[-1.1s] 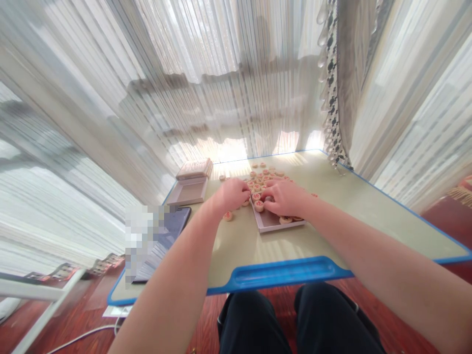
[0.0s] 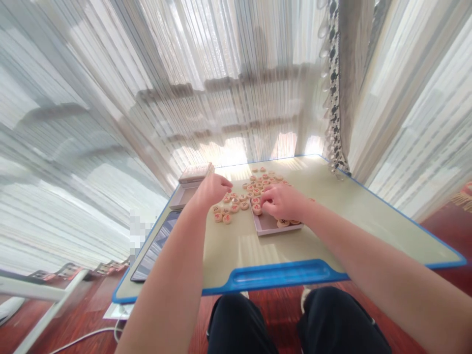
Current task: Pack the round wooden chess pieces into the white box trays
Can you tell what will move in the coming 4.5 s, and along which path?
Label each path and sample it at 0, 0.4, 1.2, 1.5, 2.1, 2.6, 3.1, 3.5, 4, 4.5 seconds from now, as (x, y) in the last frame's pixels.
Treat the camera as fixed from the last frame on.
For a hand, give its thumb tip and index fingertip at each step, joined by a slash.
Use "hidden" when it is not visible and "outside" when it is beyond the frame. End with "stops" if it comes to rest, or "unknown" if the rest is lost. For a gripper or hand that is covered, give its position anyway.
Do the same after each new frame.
left hand: (229, 191)/(233, 190) (224, 195)/(225, 196) (238, 181)/(239, 185) (240, 187)/(242, 183) (245, 182)/(246, 181) (249, 183)/(251, 181) (249, 184)/(253, 182) (253, 181)/(259, 177) (255, 179)/(260, 179) (250, 176)/(256, 174)
right hand: (267, 204)/(264, 210) (265, 198)/(263, 205) (277, 165)/(270, 176) (280, 170)/(276, 183) (290, 179)/(294, 184) (297, 177)/(295, 180) (288, 177)/(283, 174) (296, 170)/(288, 168) (285, 176)/(279, 175) (275, 180)/(274, 183)

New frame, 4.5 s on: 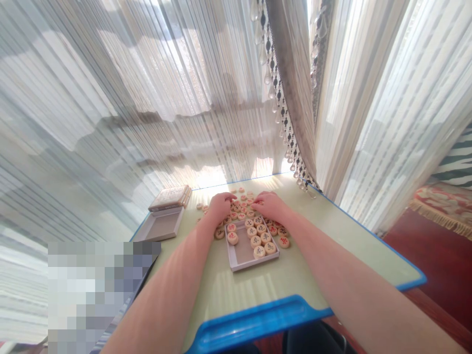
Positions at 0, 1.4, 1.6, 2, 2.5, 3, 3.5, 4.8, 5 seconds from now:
round wooden chess piece with red character: hidden hidden (256, 208) (256, 199) (236, 248) (237, 253) (237, 254) (237, 249) (237, 249)
left hand: (228, 200)/(236, 197) (230, 204)/(235, 203) (231, 203)/(235, 202) (226, 199)/(232, 195) (217, 197)/(223, 195) (215, 217)/(225, 216) (218, 219)/(228, 218) stops
right hand: (254, 204)/(253, 205) (253, 209)/(254, 207) (253, 210)/(255, 208) (254, 201)/(256, 199) (238, 257)/(236, 251) (238, 260)/(238, 259) (239, 260)/(241, 259) (240, 251)/(237, 252) (244, 236)/(241, 239)

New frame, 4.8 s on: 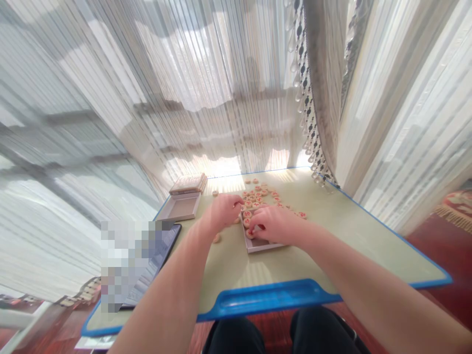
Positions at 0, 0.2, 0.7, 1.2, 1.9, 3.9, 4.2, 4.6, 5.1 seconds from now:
left hand: (237, 204)/(244, 206) (235, 205)/(241, 207) (237, 208)/(241, 211) (237, 207)/(242, 210) (239, 204)/(243, 206) (212, 196)/(207, 217) (208, 200)/(210, 217) (209, 201)/(214, 212) (216, 200)/(213, 209)
right hand: (255, 234)/(252, 235) (259, 221)/(256, 224) (261, 221)/(257, 226) (262, 221)/(256, 226) (290, 200)/(286, 200) (276, 201)/(275, 204) (275, 203)/(275, 206) stops

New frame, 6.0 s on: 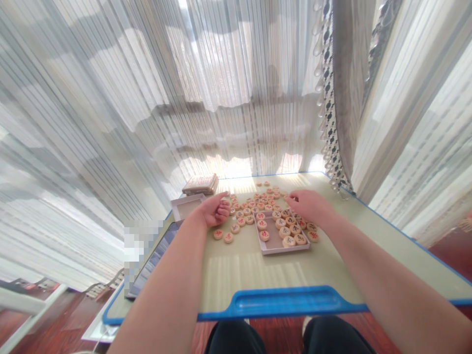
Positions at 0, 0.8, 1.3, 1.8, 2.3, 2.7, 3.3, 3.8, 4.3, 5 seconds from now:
round wooden chess piece with red character: hidden hidden hidden (252, 204) (269, 212) (264, 233) stops
left hand: (230, 193)/(222, 203) (236, 190)/(232, 203) (242, 188)/(238, 199) (241, 189)/(238, 200) (248, 202)/(241, 213) (252, 204)/(245, 214) (252, 205)/(246, 214) (254, 207)/(247, 214) (255, 207)/(249, 215) (257, 209)/(249, 216)
right hand: (288, 199)/(290, 206) (260, 201)/(257, 203) (249, 209)/(253, 204) (250, 206)/(254, 203) (272, 216)/(269, 212) (269, 235)/(264, 231) (268, 237)/(266, 238) (267, 235)/(265, 236) (269, 232)/(266, 232) (275, 233)/(273, 239)

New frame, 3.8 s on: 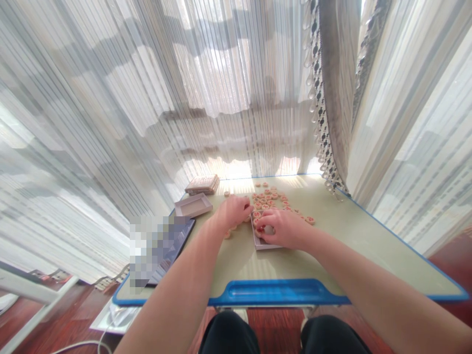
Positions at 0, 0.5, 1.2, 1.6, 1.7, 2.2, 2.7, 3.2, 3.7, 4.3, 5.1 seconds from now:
left hand: (251, 207)/(245, 213) (252, 207)/(246, 214) (253, 209)/(246, 215) (253, 209)/(246, 215) (253, 208)/(246, 215) (252, 208)/(245, 214) (252, 209)/(246, 214) (254, 209)/(247, 216) (254, 211)/(247, 216) (255, 216)/(250, 217) (251, 209)/(244, 214)
right hand: (261, 233)/(259, 233) (263, 230)/(260, 229) (269, 231)/(268, 237) (270, 231)/(270, 238) (270, 232)/(268, 238) (271, 231)/(266, 233) (268, 230)/(268, 233) (273, 232)/(267, 239) (270, 227)/(268, 232) (270, 229)/(265, 232) (270, 222)/(265, 225)

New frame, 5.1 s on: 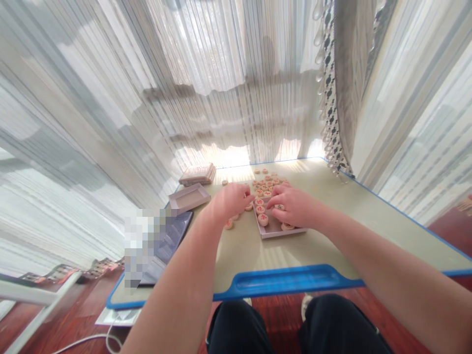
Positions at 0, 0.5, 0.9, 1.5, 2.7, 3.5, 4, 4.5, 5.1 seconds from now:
right hand: (273, 209)/(267, 212) (273, 207)/(264, 209) (267, 203)/(262, 200) (296, 181)/(292, 183) (275, 179)/(272, 181) (279, 179)/(269, 182) (281, 181)/(274, 179) stops

